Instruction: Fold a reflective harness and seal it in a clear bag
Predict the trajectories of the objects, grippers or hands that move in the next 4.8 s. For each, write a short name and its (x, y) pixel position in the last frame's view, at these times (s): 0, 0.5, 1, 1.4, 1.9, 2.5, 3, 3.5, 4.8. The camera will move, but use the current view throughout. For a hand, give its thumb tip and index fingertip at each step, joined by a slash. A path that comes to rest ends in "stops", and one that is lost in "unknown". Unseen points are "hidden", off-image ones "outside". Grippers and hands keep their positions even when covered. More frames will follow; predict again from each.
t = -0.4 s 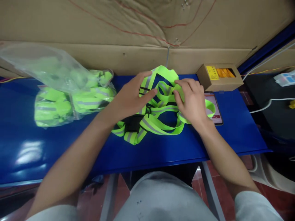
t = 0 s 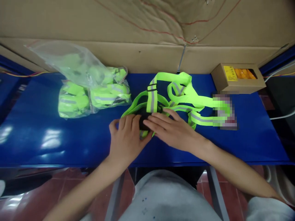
neon green reflective harness: (175, 101) (182, 97) (182, 99) (179, 97) (177, 97) (179, 98) (179, 99) (181, 101) (172, 98)
left hand: (150, 130)/(143, 118) (157, 123)/(164, 108) (157, 120)/(155, 106) (153, 118)/(148, 104) (153, 117)/(148, 103) (156, 117)/(156, 108) (154, 119)/(154, 110) (149, 119)/(152, 111) (115, 126)/(101, 104)
right hand: (158, 131)/(145, 122) (160, 122)/(159, 101) (160, 119)/(159, 105) (160, 117)/(155, 102) (158, 119)/(153, 101) (159, 117)/(153, 102) (160, 124)/(154, 103) (156, 123)/(158, 109) (255, 68)/(258, 68)

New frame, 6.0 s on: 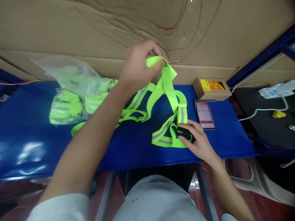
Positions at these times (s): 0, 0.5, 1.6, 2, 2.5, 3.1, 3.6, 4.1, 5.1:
neon green reflective harness: (159, 101) (166, 79) (150, 77) (150, 68) (154, 81) (157, 98) (155, 101) (156, 102) (154, 105)
left hand: (161, 63)/(160, 61) outside (140, 24)/(132, 11) (150, 49)/outside (155, 53)/(150, 28) (147, 86)/(155, 75) (137, 121)/(136, 116) (141, 102)/(133, 101) (137, 110)/(139, 108)
right hand: (180, 137)/(179, 126) (173, 48)/(177, 35) (167, 91)/(161, 68) (152, 53)/(147, 54) (169, 63)/(166, 56) (169, 116)/(166, 113) (167, 115)/(170, 116) (173, 103)/(177, 104) (169, 135)/(164, 131)

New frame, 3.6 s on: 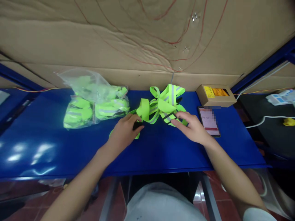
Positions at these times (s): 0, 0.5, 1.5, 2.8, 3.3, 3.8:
neon green reflective harness: (159, 107) (160, 110) (158, 112) (162, 96) (161, 102) (158, 120)
left hand: (142, 126)/(141, 122) (146, 109)/(139, 109) (142, 117)/(144, 115) unknown
right hand: (171, 121)/(173, 123) (177, 111)/(180, 111) (172, 141)/(168, 138) (248, 47)/(249, 44) (230, 70)/(233, 69) (156, 103)/(159, 101)

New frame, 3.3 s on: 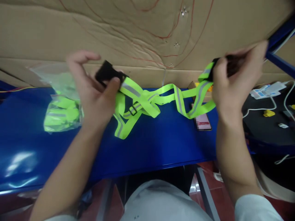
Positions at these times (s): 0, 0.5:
neon green reflective harness: (154, 98) (152, 117)
left hand: (130, 79)/(109, 54) (146, 107)/(148, 92)
right hand: (219, 65)/(222, 64) (149, 100)/(152, 98)

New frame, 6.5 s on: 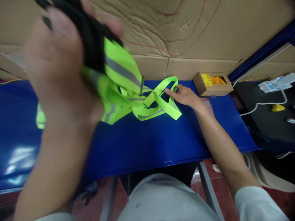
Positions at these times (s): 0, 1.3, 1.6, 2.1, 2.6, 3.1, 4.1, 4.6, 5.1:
neon green reflective harness: (131, 95) (156, 118) (151, 116) (152, 116) (154, 113) (153, 113) (153, 115) (153, 114) (151, 110)
left hand: (59, 31)/(104, 17) (182, 179)/(187, 173) (178, 167)/(183, 161) (173, 163)/(178, 158) (174, 155)/(180, 148) (161, 150)/(165, 140) (167, 153)/(170, 145) unknown

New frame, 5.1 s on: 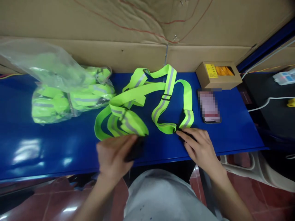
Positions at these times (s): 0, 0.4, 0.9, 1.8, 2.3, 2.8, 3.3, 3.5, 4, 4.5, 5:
neon green reflective harness: (147, 104) (148, 110) (145, 107) (146, 111) (151, 117) (153, 118) (166, 118) (164, 117) (164, 121) (173, 104) (162, 113)
right hand: (185, 141)/(177, 133) (185, 137)/(177, 128) (180, 145)/(175, 134) (179, 155)/(165, 145) (167, 77)/(168, 69) (174, 68)/(177, 67) (214, 46)/(210, 51) (196, 50)/(201, 48) (172, 88)/(171, 77) outside (157, 62)/(160, 50)

